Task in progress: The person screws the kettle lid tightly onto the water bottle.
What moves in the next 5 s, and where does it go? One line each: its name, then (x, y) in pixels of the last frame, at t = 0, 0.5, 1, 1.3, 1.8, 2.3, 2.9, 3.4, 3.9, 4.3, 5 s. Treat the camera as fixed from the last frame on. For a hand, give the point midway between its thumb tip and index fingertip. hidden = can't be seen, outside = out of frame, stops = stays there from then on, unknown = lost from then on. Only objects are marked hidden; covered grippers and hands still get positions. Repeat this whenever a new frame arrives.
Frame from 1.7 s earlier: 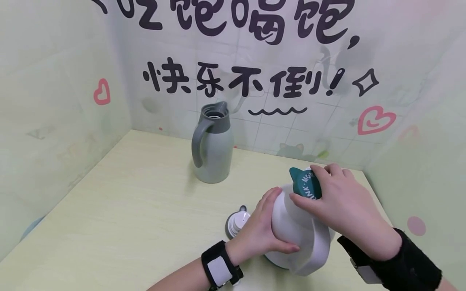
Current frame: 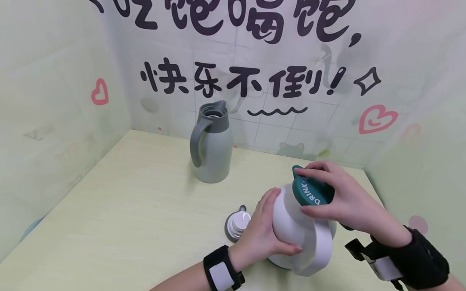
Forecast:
white thermos jug: (301, 229) (300, 228) (299, 228) (299, 228) (300, 228) (300, 228) (300, 228) (300, 228) (300, 227) (300, 226) (315, 183)
green lid with white lettering: (314, 189) (313, 186) (310, 185) (309, 185) (310, 184) (310, 184) (315, 192) (320, 192) (320, 192) (319, 191) (335, 147)
left hand: (284, 216) (284, 216) (284, 217) (285, 217) (285, 217) (284, 216) (284, 215) (284, 216) (284, 216) (284, 215) (302, 173)
right hand: (291, 190) (290, 185) (290, 180) (291, 180) (292, 179) (291, 179) (315, 162) (356, 221) (310, 251) (307, 253) (323, 206)

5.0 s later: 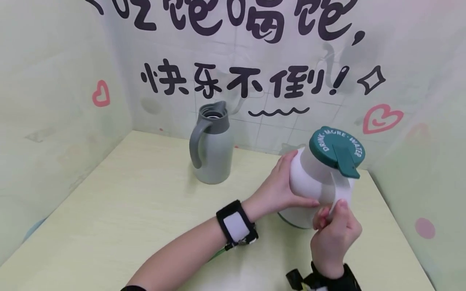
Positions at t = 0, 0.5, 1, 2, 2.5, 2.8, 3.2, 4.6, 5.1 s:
white thermos jug: (317, 186) (310, 153) (302, 151) (302, 152) (301, 158) (300, 158) (297, 157) stops
green lid with white lettering: (337, 149) (329, 123) (314, 124) stops
left hand: (304, 175) (296, 147) (290, 148) (286, 148) (282, 158) (276, 161) (250, 150) (195, 137) (193, 138)
right hand: (325, 210) (317, 166) (307, 160) stops

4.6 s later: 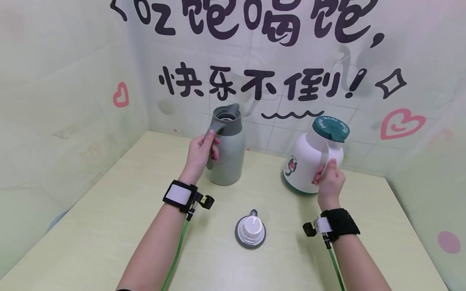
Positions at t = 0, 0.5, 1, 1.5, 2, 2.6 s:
gray-green thermos jug: (228, 149) (229, 148) (229, 148) (230, 154) (241, 156) (266, 175)
left hand: (210, 137) (208, 138) (210, 139) (211, 144) (216, 149) (227, 181)
right hand: (319, 165) (319, 164) (319, 160) (279, 158) (260, 157) (271, 176)

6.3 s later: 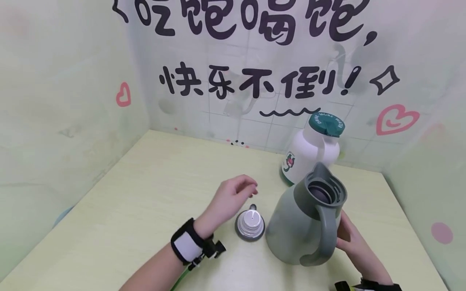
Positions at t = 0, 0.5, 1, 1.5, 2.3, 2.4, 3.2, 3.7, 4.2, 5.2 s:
gray lid with white stopper: (250, 224) (250, 224) (250, 224) (250, 223) (250, 221) (250, 221) (248, 212) (246, 197) (246, 187) (268, 160)
left hand: (251, 187) (242, 195) (241, 219) (240, 224) (241, 225) (241, 225) (239, 212) (236, 193) (238, 183) (269, 157)
right hand: (319, 215) (350, 222) (328, 239) (309, 235) (307, 246) stops

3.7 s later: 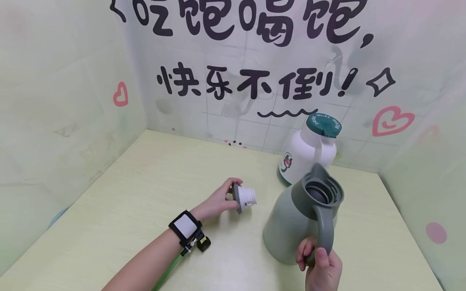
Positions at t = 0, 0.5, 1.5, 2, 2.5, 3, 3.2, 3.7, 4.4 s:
gray lid with white stopper: (244, 197) (245, 187) (267, 161) (298, 151) (329, 159) (336, 180) (336, 187) (333, 193) (333, 192)
left hand: (234, 194) (235, 183) (266, 158) (299, 151) (330, 158) (338, 181) (336, 187) (334, 195) (338, 199)

